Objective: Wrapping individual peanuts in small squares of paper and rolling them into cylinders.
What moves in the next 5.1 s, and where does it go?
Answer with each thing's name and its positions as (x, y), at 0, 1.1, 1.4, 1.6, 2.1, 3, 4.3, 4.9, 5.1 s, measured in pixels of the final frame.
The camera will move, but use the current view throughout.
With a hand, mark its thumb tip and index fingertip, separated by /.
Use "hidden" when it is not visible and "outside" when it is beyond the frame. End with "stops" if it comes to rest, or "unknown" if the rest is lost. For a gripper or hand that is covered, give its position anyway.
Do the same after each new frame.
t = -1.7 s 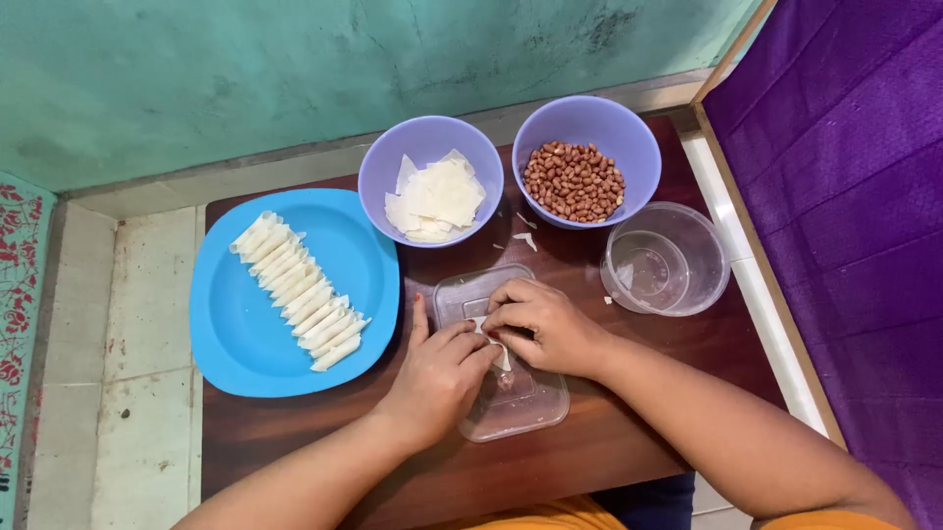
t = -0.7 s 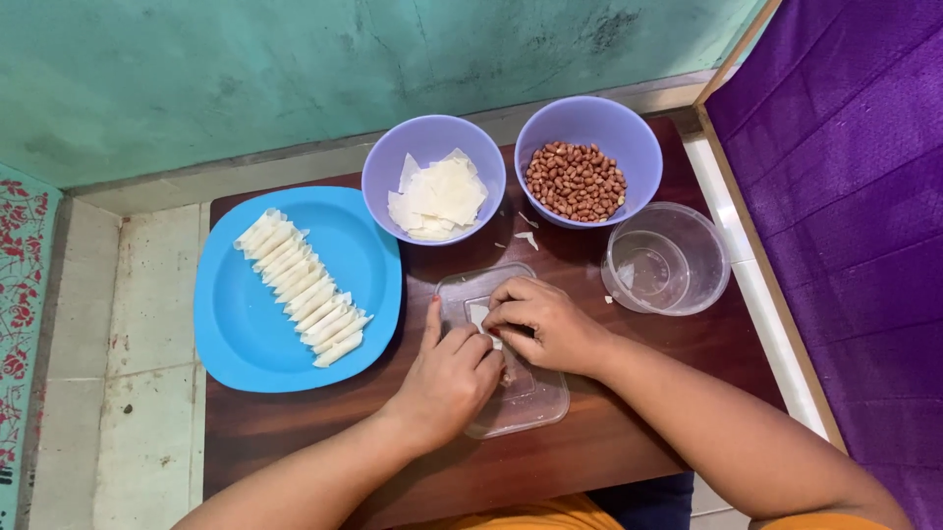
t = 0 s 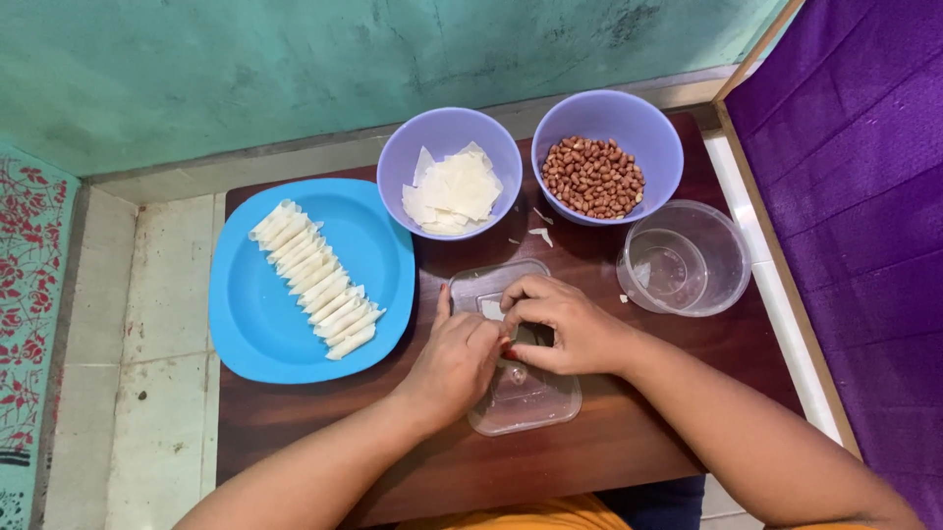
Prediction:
small white paper square: (495, 318) (498, 313) (498, 312) (498, 312) (498, 317) (497, 315) (505, 323) (511, 333) (511, 332)
left hand: (509, 338)/(501, 333) (498, 332)/(496, 308) (497, 327)/(495, 301) (497, 326)/(494, 298) (494, 328)/(495, 287) (496, 324)/(498, 291) (519, 361)/(521, 349) (513, 356)/(507, 338) (515, 353)/(511, 332)
right hand: (512, 353)/(508, 335) (510, 321)/(510, 321) (510, 318)/(510, 321) (508, 317)/(502, 311) (510, 317)/(510, 313) (500, 323)/(504, 322) (552, 254)/(553, 257) (533, 288)/(524, 279) (529, 298)/(517, 289)

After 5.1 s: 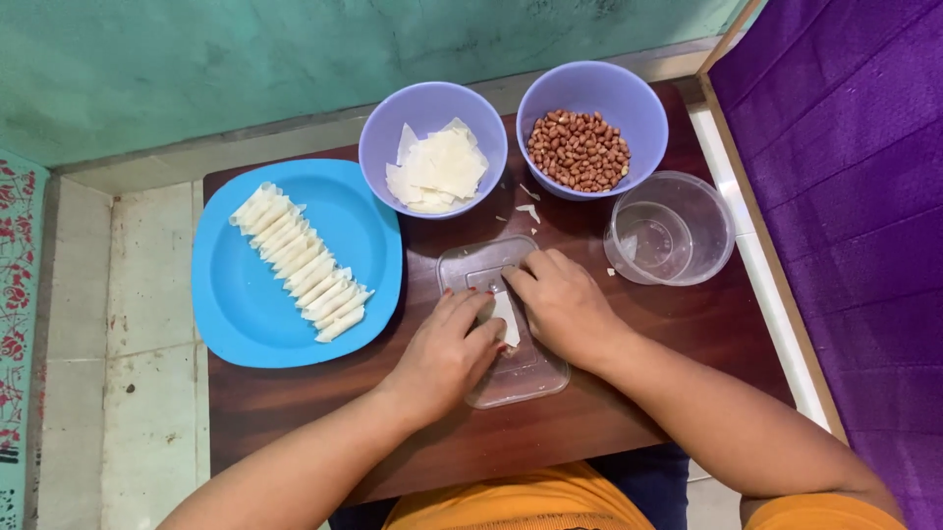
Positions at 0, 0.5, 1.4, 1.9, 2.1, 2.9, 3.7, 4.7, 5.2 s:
pinch of peanuts: hidden hidden hidden (555, 123) (566, 112) (501, 311) hidden hidden hidden
left hand: (509, 340)/(505, 319) (506, 342)/(499, 326) (505, 351)/(497, 338) (499, 354)/(498, 341) (499, 348)/(500, 337) (501, 340)/(506, 321) (497, 341)/(499, 335) stops
right hand: (522, 283)/(509, 275) (578, 282)/(545, 255) (580, 145)/(573, 133) (568, 131)/(562, 118) (578, 111)/(570, 102) (507, 317)/(501, 308) (512, 308)/(504, 300) (513, 329)/(511, 331) (516, 344)/(516, 335)

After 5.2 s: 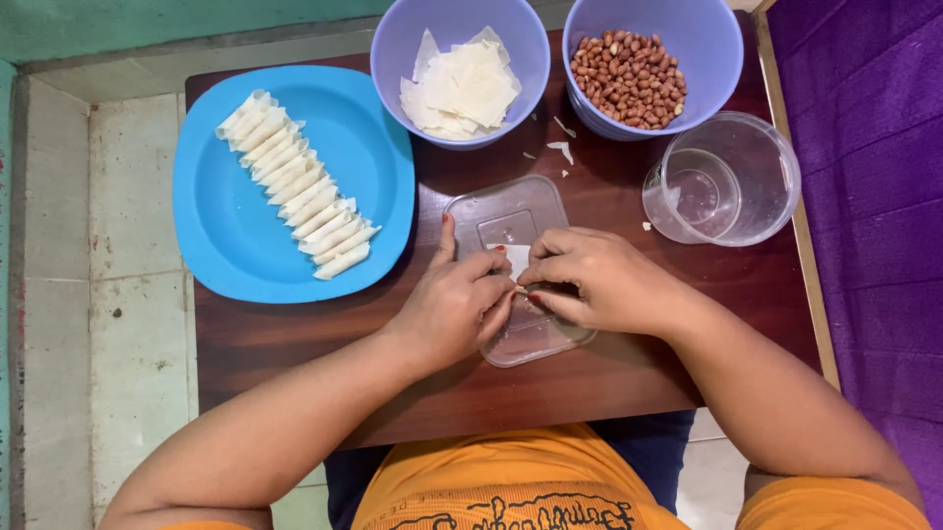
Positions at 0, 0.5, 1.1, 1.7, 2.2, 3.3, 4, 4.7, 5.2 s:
left hand: (513, 292)/(511, 284) (514, 292)/(512, 283) (510, 292)/(516, 282) (516, 291)/(513, 281) (514, 292)/(516, 281) (516, 277)/(514, 272) stops
right hand: (535, 297)/(535, 287) (534, 288)/(537, 286) (533, 286)/(538, 282) (546, 275)/(537, 275) (542, 280)/(534, 270) (535, 284)/(545, 276) (549, 268)/(535, 266) (540, 278)/(537, 268) (537, 279)/(535, 266)

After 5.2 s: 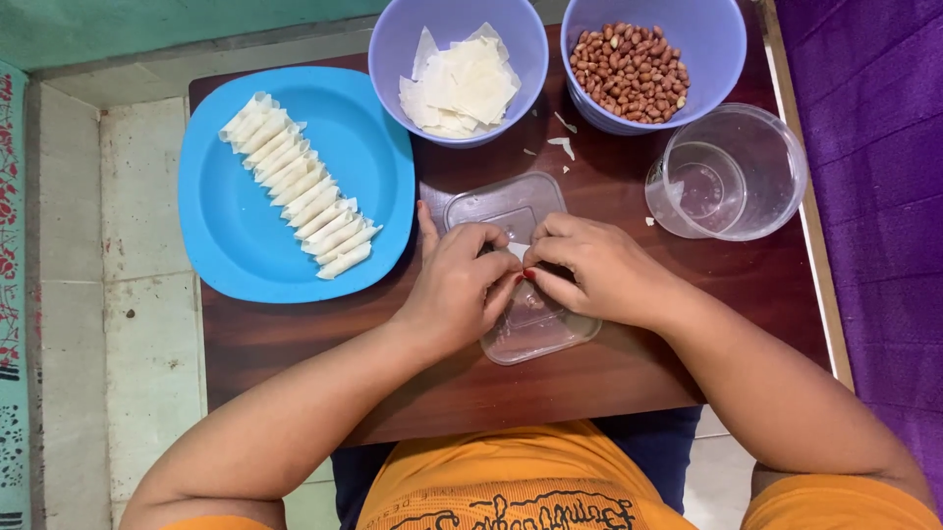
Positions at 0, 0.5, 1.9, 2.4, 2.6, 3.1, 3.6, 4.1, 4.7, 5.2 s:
small white paper square: (519, 256) (522, 262) (520, 261) (521, 262) (518, 264) (519, 280) (526, 263) (520, 265) (513, 263) (449, 209)
left hand: (518, 272)/(518, 266) (518, 268)/(514, 262) (519, 261)/(515, 254) (515, 261)/(513, 253) (517, 268)/(515, 260) (506, 284)/(512, 287) (513, 272)/(521, 262) (512, 276)/(515, 261) (510, 269)/(513, 256) (436, 221)/(437, 215)
right hand: (537, 275)/(534, 262) (543, 269)/(537, 258) (537, 264)/(537, 257) (534, 268)/(534, 258) (534, 266)/(526, 253) (530, 277)/(519, 272) (528, 269)/(523, 264) (529, 284)/(523, 257) (526, 268)/(519, 259) (531, 251)/(525, 238)

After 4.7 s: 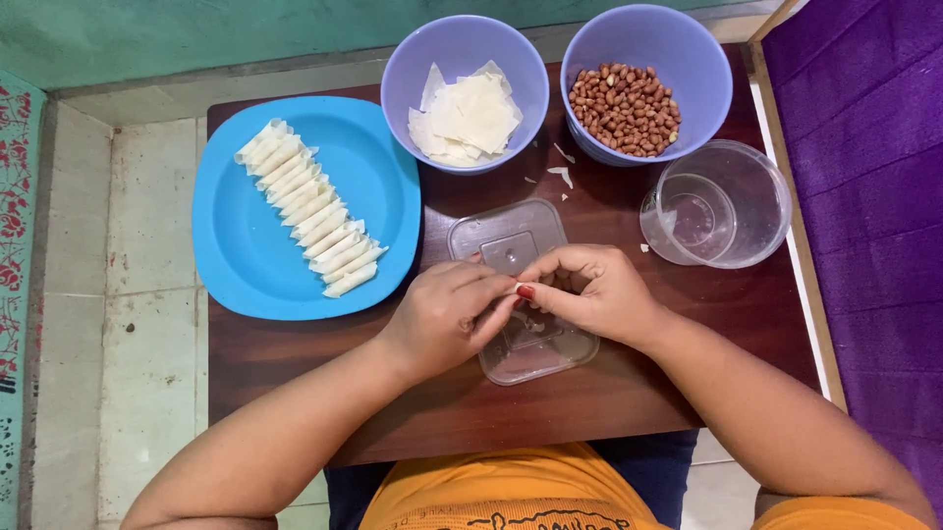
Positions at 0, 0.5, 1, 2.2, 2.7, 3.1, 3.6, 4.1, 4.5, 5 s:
small white paper square: (517, 289) (458, 236) (286, 191) (308, 212) (305, 211) (306, 210) (303, 198) (316, 212) hidden hidden
left hand: (515, 294)/(518, 282) (444, 247)/(446, 241) (280, 205)/(286, 196) (307, 218)/(309, 213) (305, 212)/(308, 211) (305, 212)/(308, 209) (295, 203)/(300, 197) (311, 212)/(314, 206) (326, 184)/(337, 175) (449, 102)/(451, 110)
right hand: (529, 293)/(523, 285) (535, 277)/(529, 264) (526, 268)/(525, 266) (525, 265)/(525, 269) (524, 267)/(526, 271) (525, 268)/(525, 272) (526, 267)/(527, 274) (523, 270)/(522, 275) (525, 270)/(521, 269) (529, 277)/(523, 275)

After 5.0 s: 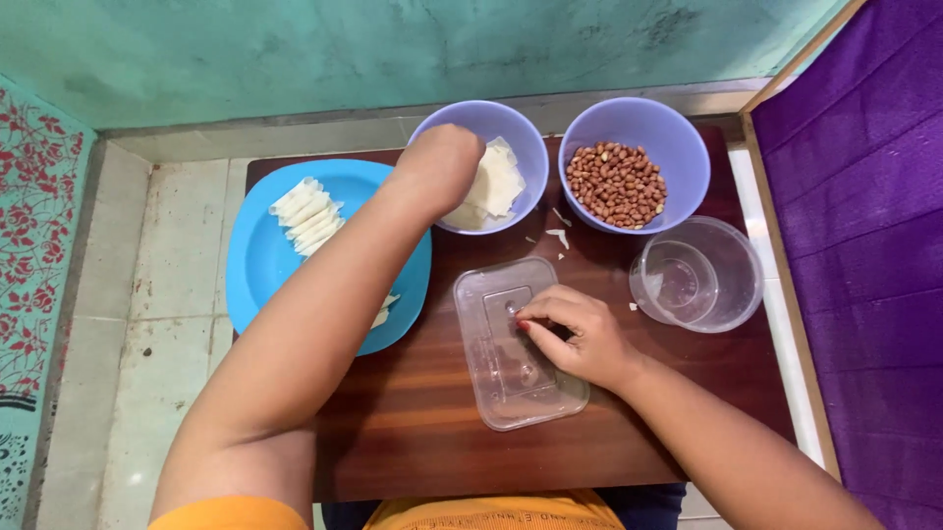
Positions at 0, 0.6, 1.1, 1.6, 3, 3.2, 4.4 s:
small white paper square: hidden (467, 168) (476, 223) (463, 210) (465, 151) (487, 158) hidden
left hand: (463, 159)/(464, 166) (459, 158)/(461, 158) (450, 210)/(465, 195) (440, 203)/(445, 184) (448, 141)/(458, 132) (465, 134)/(475, 122) (485, 201)/(486, 192)

